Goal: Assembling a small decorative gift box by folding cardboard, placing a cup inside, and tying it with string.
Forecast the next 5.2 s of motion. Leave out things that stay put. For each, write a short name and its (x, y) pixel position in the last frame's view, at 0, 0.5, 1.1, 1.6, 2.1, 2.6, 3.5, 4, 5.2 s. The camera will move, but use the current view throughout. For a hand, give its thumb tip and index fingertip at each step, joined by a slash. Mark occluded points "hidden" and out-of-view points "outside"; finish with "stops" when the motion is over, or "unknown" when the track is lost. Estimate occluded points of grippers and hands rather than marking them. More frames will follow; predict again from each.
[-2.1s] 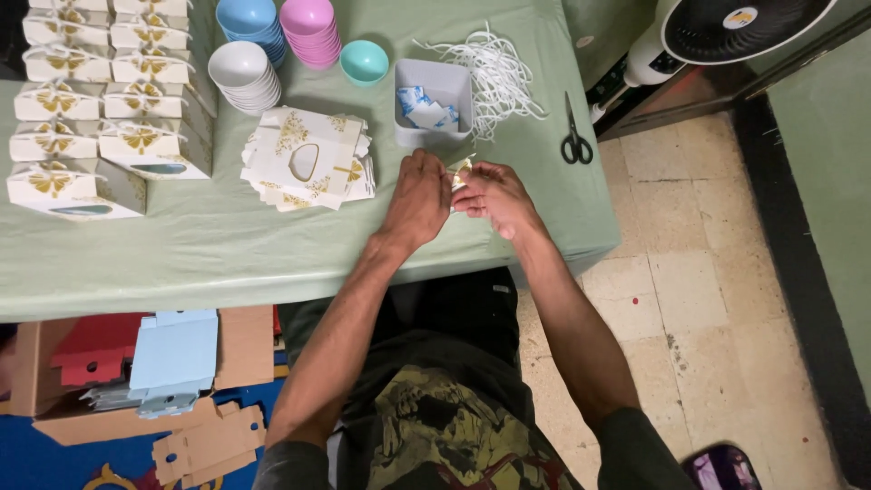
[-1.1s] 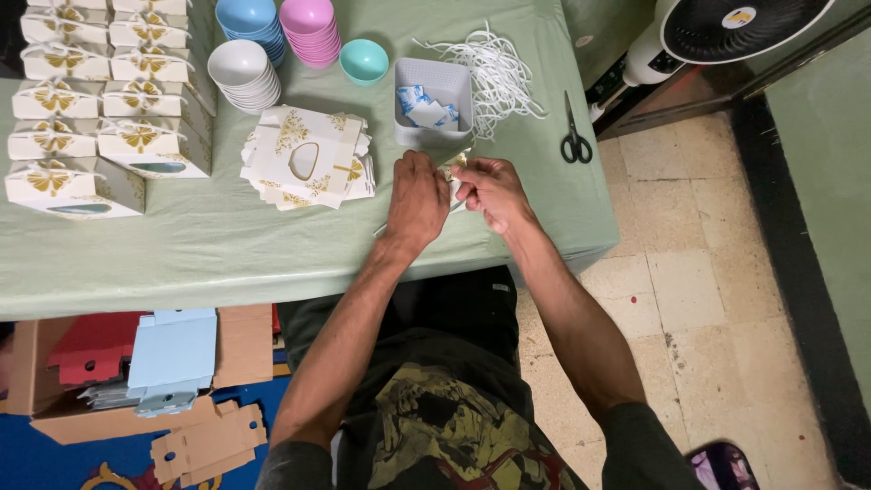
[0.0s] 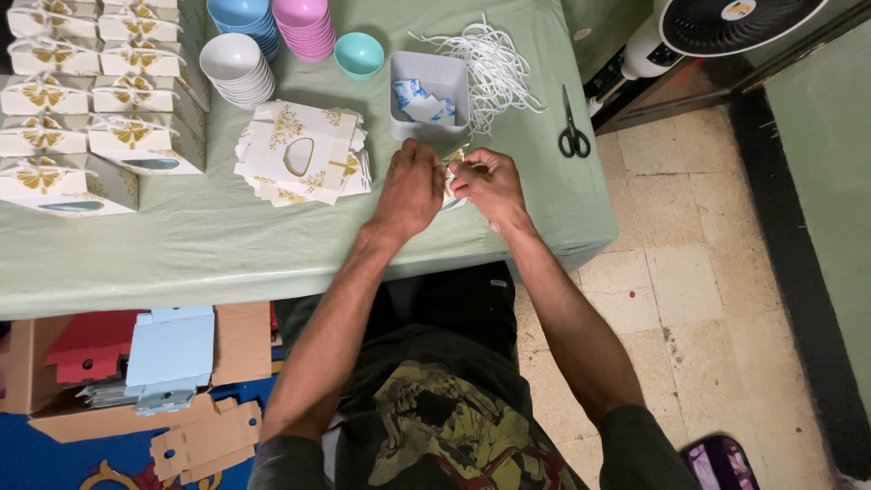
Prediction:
white gift box with gold butterfly: (450, 184) (447, 180) (443, 188) (452, 184) (452, 186) (452, 189) (449, 196) stops
white string: (461, 150) (465, 151) (463, 151) (467, 154) (467, 156) hidden hidden hidden (483, 187)
left hand: (440, 171)/(434, 170) (444, 199)/(429, 188) (432, 187)/(423, 194) (445, 182)/(434, 183) (441, 175)/(431, 180) (444, 173)/(430, 177) (446, 174)/(432, 175) (430, 186)/(431, 185) (414, 187)/(412, 161)
right hand: (454, 169)/(453, 167) (453, 165)/(461, 173) (453, 164)/(464, 170) (456, 166)/(469, 175) (459, 172)/(467, 176) (463, 175)/(466, 182) (454, 184)/(468, 165) (454, 190)/(456, 180) (490, 200)/(492, 176)

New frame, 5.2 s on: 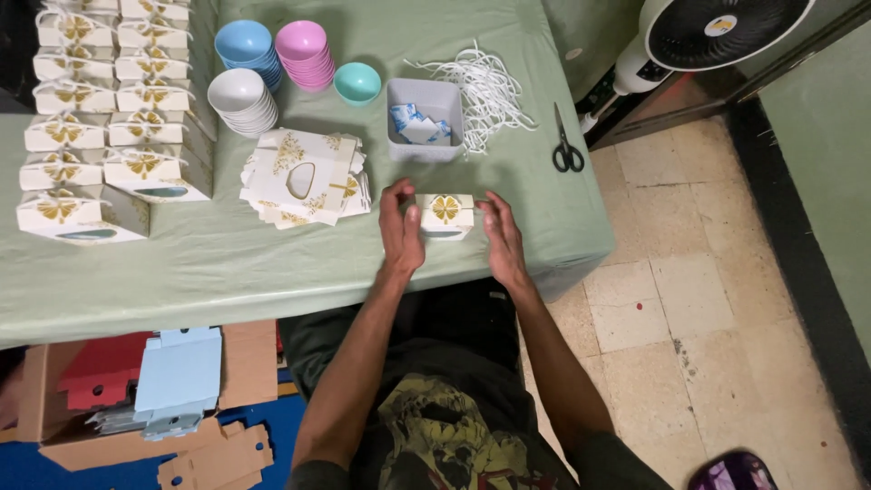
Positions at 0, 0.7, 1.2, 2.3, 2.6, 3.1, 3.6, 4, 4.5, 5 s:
white string: (479, 203) (407, 218) (406, 216) (406, 194) (435, 191) (447, 190) stops
left hand: (411, 206)/(409, 181) (404, 229)/(404, 209) (397, 225)/(393, 214) (413, 204)/(410, 197) (430, 201)/(431, 196) (439, 201)/(445, 196) (446, 197)/(449, 193) (449, 199)/(447, 193) (448, 205)/(446, 194) (443, 204)/(447, 197)
right hand: (487, 215)/(488, 192) (480, 229)/(488, 201) (479, 235)/(483, 225) (484, 208)/(485, 203) (469, 196)/(471, 190) (452, 194)/(452, 185) (452, 199)/(451, 191) (450, 196)/(449, 191) (446, 194)/(447, 200) (444, 186)/(459, 175)

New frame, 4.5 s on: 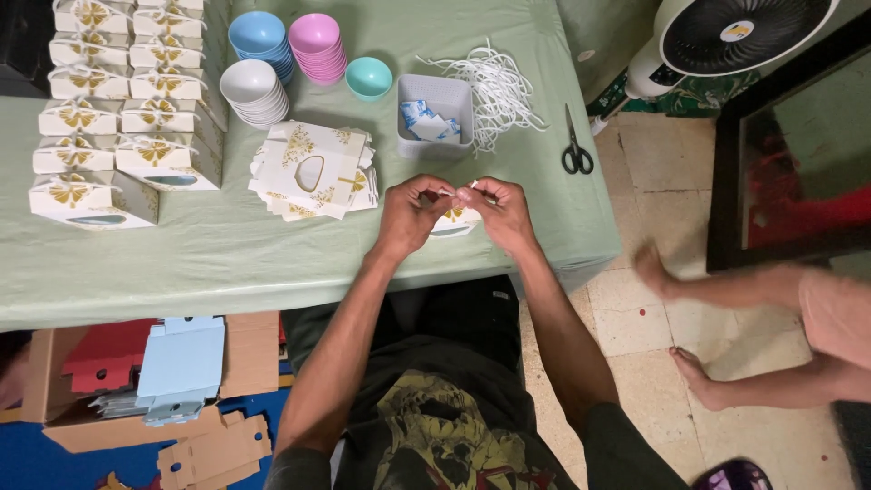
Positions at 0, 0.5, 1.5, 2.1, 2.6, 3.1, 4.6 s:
right hand: (455, 192)/(457, 198) (454, 184)/(469, 173) (454, 205)/(456, 186) (467, 189)/(467, 181) (464, 188)/(458, 175) (462, 189)/(463, 177) (462, 190)/(461, 185)

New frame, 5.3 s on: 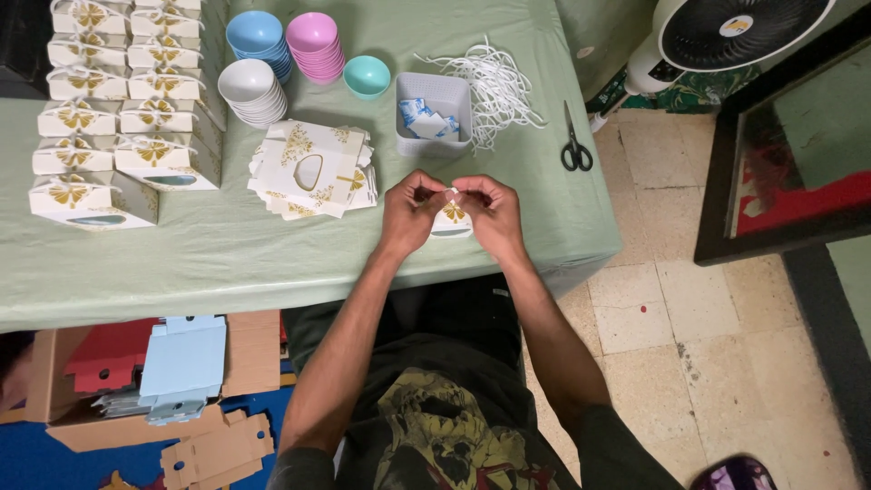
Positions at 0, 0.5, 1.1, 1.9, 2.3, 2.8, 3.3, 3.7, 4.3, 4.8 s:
white gift box with gold butterfly: (452, 215) (456, 215) (452, 216) (453, 213) (452, 212) (447, 218) (404, 224) (321, 226) (215, 216) (191, 197)
white string: (452, 192) (456, 194) (452, 191) (454, 192) (449, 192) (446, 199) (404, 205) (317, 207) (206, 200) (181, 179)
left hand: (452, 194)/(446, 191) (458, 194)/(451, 192) (451, 192)/(445, 190) (438, 184)/(439, 185) (418, 200)/(413, 183) (419, 236)/(414, 227) (374, 244)/(373, 234) (285, 248)/(290, 239) (224, 241)/(193, 233) (210, 225)/(168, 220)
right hand: (454, 198)/(451, 183) (460, 197)/(456, 183) (452, 196)/(455, 183) (467, 198)/(475, 195) (491, 209)/(502, 175) (459, 243)/(468, 211) (424, 250)/(431, 220) (349, 253)/(356, 222) (251, 240)/(264, 207) (230, 225)/(242, 185)

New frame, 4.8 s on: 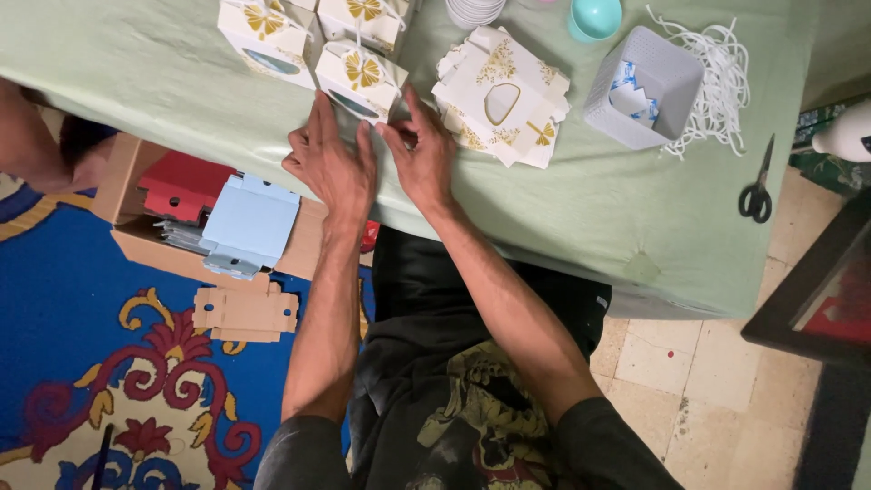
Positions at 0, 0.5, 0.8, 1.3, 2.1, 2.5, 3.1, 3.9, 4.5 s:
white gift box with gold butterfly: (361, 80) (351, 66) stops
white and gold cardboard box blank: (504, 97) (504, 97) (504, 97) (504, 97) (524, 104) (601, 181) (675, 221) (628, 208) (666, 225)
white string: (359, 56) (352, 36) (352, 34) (359, 33) stops
left hand: (364, 120)/(320, 93) (368, 123)/(327, 93) (368, 123)/(331, 93) (368, 139)/(350, 119) (433, 166)/(408, 135) (558, 227)/(562, 164) (626, 261)/(653, 151) (611, 180)/(621, 198) (626, 205)/(596, 217)
right hand: (377, 126)/(408, 86) (411, 141)/(391, 97) (410, 144)/(394, 93) (424, 187)/(417, 166) (537, 152)/(534, 135) (598, 233)/(606, 226) (647, 275)/(697, 260) (607, 248)/(658, 224) (645, 252)/(728, 225)

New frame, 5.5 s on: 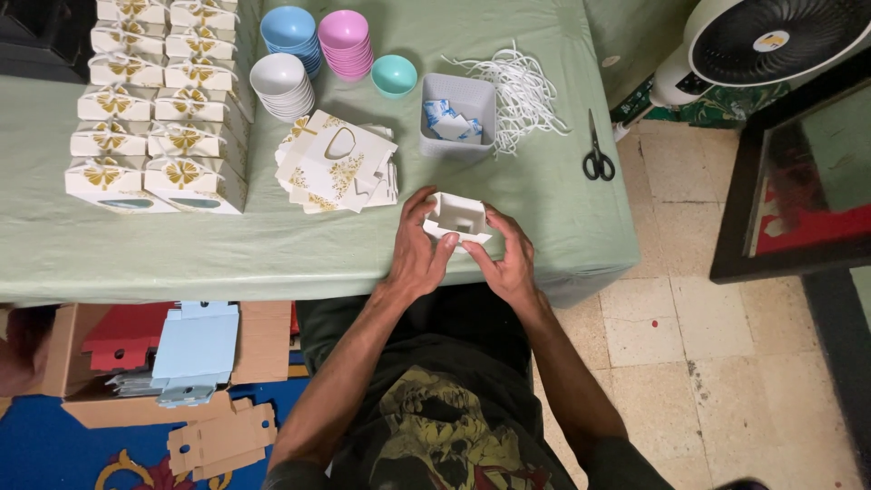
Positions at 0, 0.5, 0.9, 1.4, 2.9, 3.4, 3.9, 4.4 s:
left hand: (455, 234)/(434, 206) (470, 249)/(437, 210) (463, 237)/(435, 211) (455, 225)/(441, 199) (484, 244)/(450, 183) (473, 252)/(444, 186) (475, 254)/(465, 209) (473, 246)/(466, 208)
right hand: (466, 244)/(489, 213) (464, 245)/(493, 218) (460, 247)/(475, 213) (450, 255)/(463, 212) (476, 248)/(474, 211) (470, 249)/(487, 245) (465, 246)/(463, 218) (456, 268)/(466, 233)

